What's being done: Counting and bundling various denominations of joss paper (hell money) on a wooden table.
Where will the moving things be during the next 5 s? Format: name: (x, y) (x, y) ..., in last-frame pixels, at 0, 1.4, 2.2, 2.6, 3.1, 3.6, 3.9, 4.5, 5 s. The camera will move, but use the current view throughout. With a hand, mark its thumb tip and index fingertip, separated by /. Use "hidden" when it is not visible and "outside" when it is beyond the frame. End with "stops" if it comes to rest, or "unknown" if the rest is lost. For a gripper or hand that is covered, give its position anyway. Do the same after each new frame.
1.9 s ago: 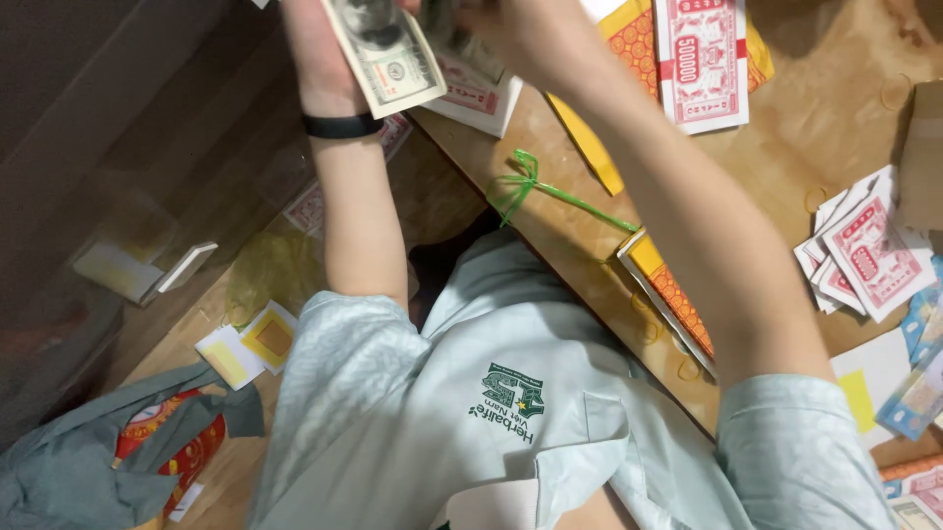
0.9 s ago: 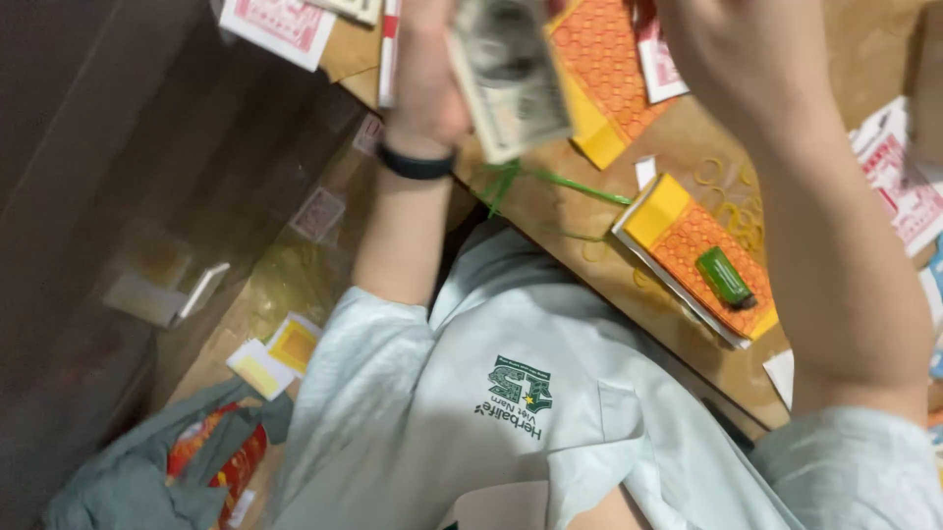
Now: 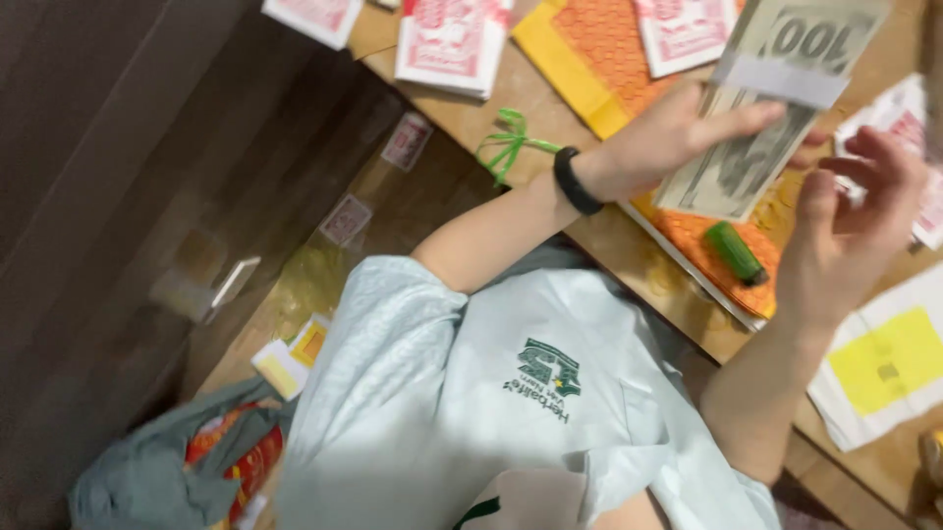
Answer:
loose stack of $100 joss notes: (729, 162) (751, 173) (739, 177) (746, 172) (736, 172) (736, 171) (739, 177) (746, 178) (753, 178)
white-banded bundle of $100 joss notes: (781, 88) (815, 249) (816, 255) (809, 255) (803, 248) (796, 252) (790, 251) (792, 262) (794, 250)
left hand: (769, 113)/(807, 104) (768, 209)/(771, 198) (761, 187)/(763, 190) (766, 207)/(778, 192) (752, 195)/(760, 191) (764, 207)/(770, 186) (762, 213)/(771, 199) (764, 212)/(770, 200) (766, 191)/(783, 199)
right hand: (798, 181)/(845, 149) (863, 250)/(876, 236) (862, 248)/(862, 236) (856, 253)/(853, 239) (851, 247)/(851, 233) (837, 246)/(845, 229) (825, 242)/(857, 225) (835, 260)/(881, 225) (841, 243)/(847, 229)

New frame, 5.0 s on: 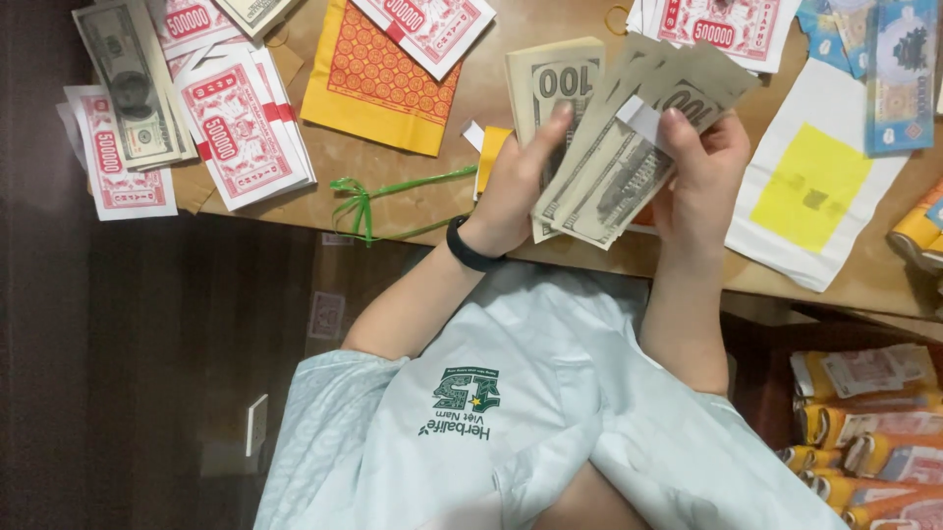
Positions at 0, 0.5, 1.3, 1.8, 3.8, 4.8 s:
loose stack of $100 joss notes: (554, 115) (567, 140) (583, 144) (592, 147) (425, 94) (448, 22)
white-banded bundle of $100 joss notes: (641, 144) (713, 129) (710, 134) (724, 126) outside outside
left hand: (568, 120)/(595, 113) (575, 158)/(593, 140) (616, 182)/(618, 148) (621, 202)/(622, 150) (436, 69)/(444, 48) (456, 15)/(486, 2)
right hand: (670, 117)/(673, 97) (774, 106)/(732, 68) (741, 121)/(735, 64) (776, 107)/(759, 60) (603, 15)/(607, 3) unknown

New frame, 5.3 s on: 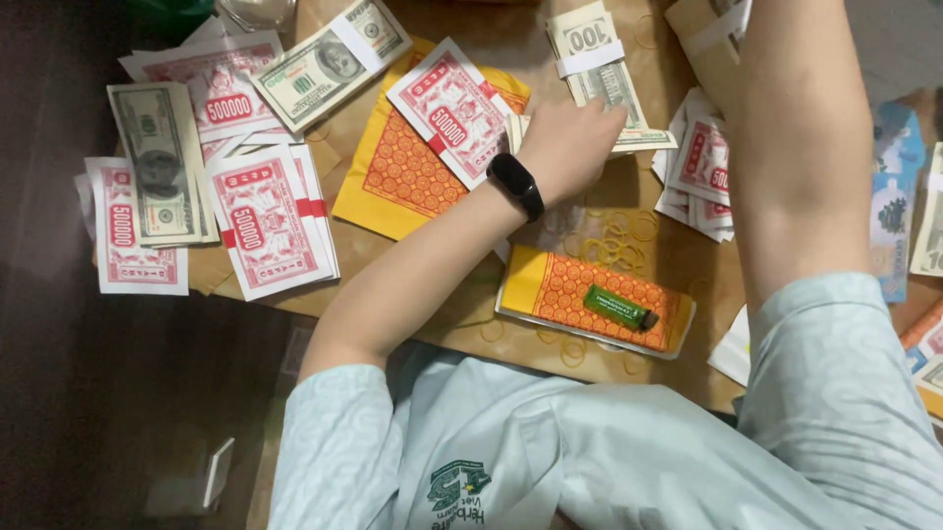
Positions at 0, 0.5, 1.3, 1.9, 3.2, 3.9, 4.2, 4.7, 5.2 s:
loose stack of $100 joss notes: (626, 140) (634, 137) (635, 118) (566, 217) (589, 267) (619, 265) (604, 289) (602, 270) (612, 289)
green lighter: (620, 309) (620, 309) (620, 309) (620, 314) (715, 287) (611, 250) (615, 304) (551, 270) (581, 296)
thick brick of $100 joss notes: hidden (720, 44) hidden hidden hidden (844, 206) stops
left hand: (598, 140)/(605, 125) (604, 129)/(607, 112) (603, 139)/(608, 114) (532, 171)/(606, 174) (554, 217)/(636, 226) (569, 236)/(634, 280) (605, 250)/(677, 230) (553, 225)/(637, 249) (570, 241)/(655, 234)

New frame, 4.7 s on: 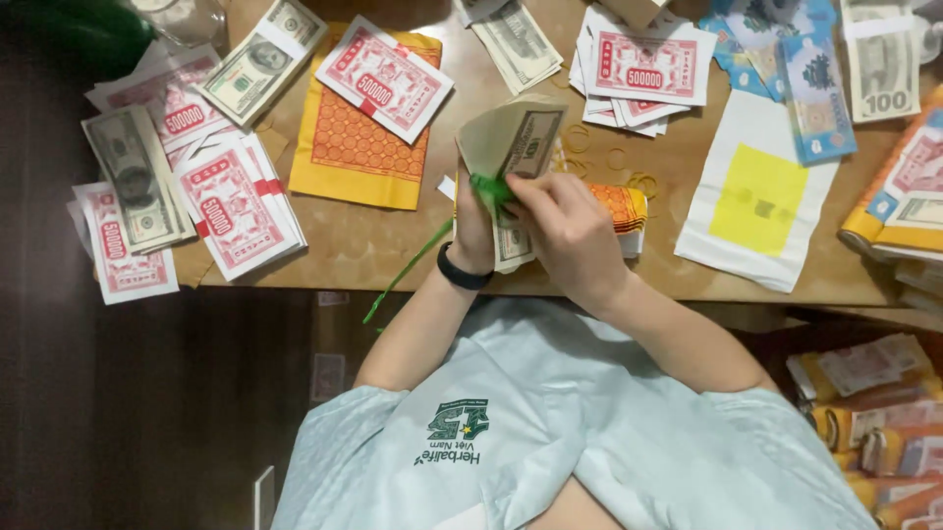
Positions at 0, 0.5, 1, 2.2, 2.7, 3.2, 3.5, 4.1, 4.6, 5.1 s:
loose stack of $100 joss notes: (516, 165) (526, 177) (562, 203) (534, 193) (529, 183) (529, 184) (514, 191) (524, 189) (516, 176) (528, 177)
green lighter: (492, 191) (524, 208) (557, 253) (521, 228) (522, 227) (534, 224) (517, 197) (537, 198) (506, 197) (519, 205)
left hand: (461, 136)/(540, 136) (471, 140)/(553, 118) (531, 167)/(584, 153) (514, 161)/(555, 149) (518, 176)/(546, 149) (517, 173)/(541, 141) (500, 153)/(534, 104) (539, 183)/(545, 131) (471, 127)/(539, 90) (456, 122)/(537, 79)
right hand: (527, 217)/(512, 184) (567, 221)/(543, 195) (605, 253)/(567, 220) (563, 229)/(535, 200) (565, 229)/(535, 206) (572, 226)/(543, 202) (546, 218)/(546, 191) (549, 221)/(551, 196) (527, 227)/(533, 206) (550, 224)/(539, 202)

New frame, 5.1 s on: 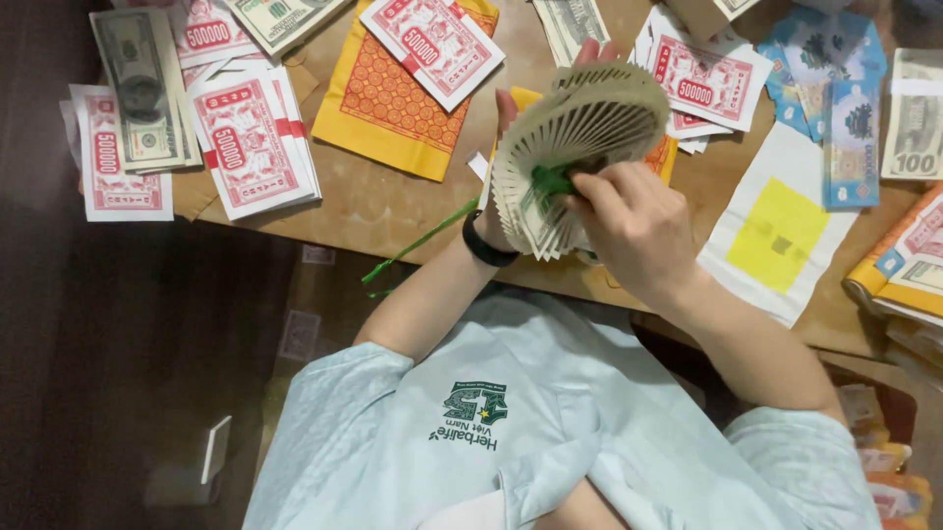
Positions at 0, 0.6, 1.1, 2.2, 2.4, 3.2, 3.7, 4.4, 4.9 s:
loose stack of $100 joss notes: (567, 155) (567, 153) (592, 124) (634, 95) (644, 119) (613, 142) (613, 148) (611, 150) (607, 179)
green lighter: (553, 181) (556, 195) (573, 159) (602, 131) (605, 159) (715, 194) stops
left hand: (505, 80)/(602, 52) (499, 89)/(589, 63) (562, 104)/(584, 88) (593, 172)/(600, 135) (586, 168)/(601, 133) (569, 161)/(572, 135) (572, 170)/(573, 142) (572, 173)/(576, 150) (576, 185)/(548, 114)
right hand: (581, 207)/(576, 182) (587, 212)/(576, 192) (573, 186)/(588, 165) (594, 159)/(621, 135) (604, 170)/(629, 146) (728, 184)/(755, 142) (677, 160)/(713, 101) (686, 142)/(707, 128) (660, 177)/(680, 151)

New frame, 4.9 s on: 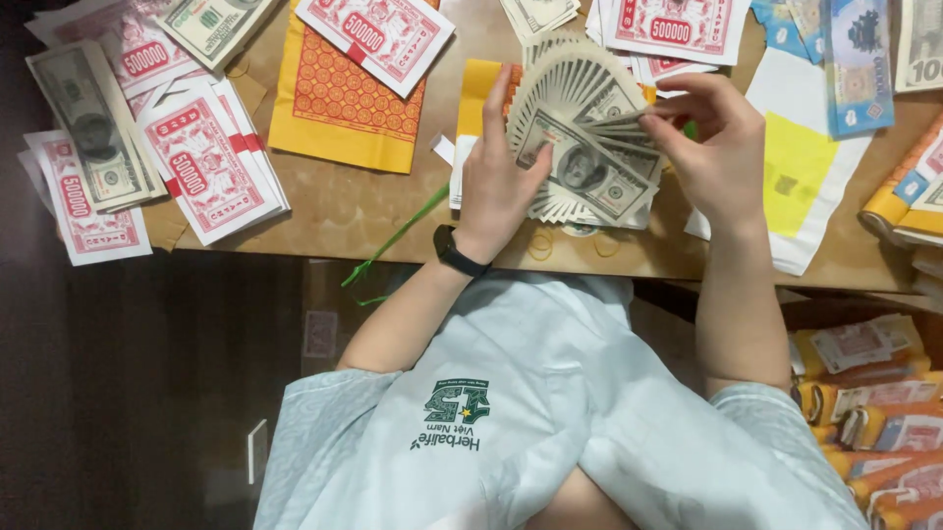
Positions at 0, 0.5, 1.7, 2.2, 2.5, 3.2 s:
loose stack of $100 joss notes: (586, 135) (583, 134) (593, 125) (592, 123) (565, 132) (569, 127)
left hand: (553, 146)/(510, 73) (550, 152)/(556, 78) (575, 68)/(587, 79) (600, 109)/(601, 89) (622, 140)/(617, 107) (606, 156)/(607, 123)
right hand: (647, 123)/(666, 91) (617, 176)/(660, 60) (626, 107)/(651, 18) (620, 99)/(645, 21) (530, 120)/(527, 75) (462, 147)/(459, 125)

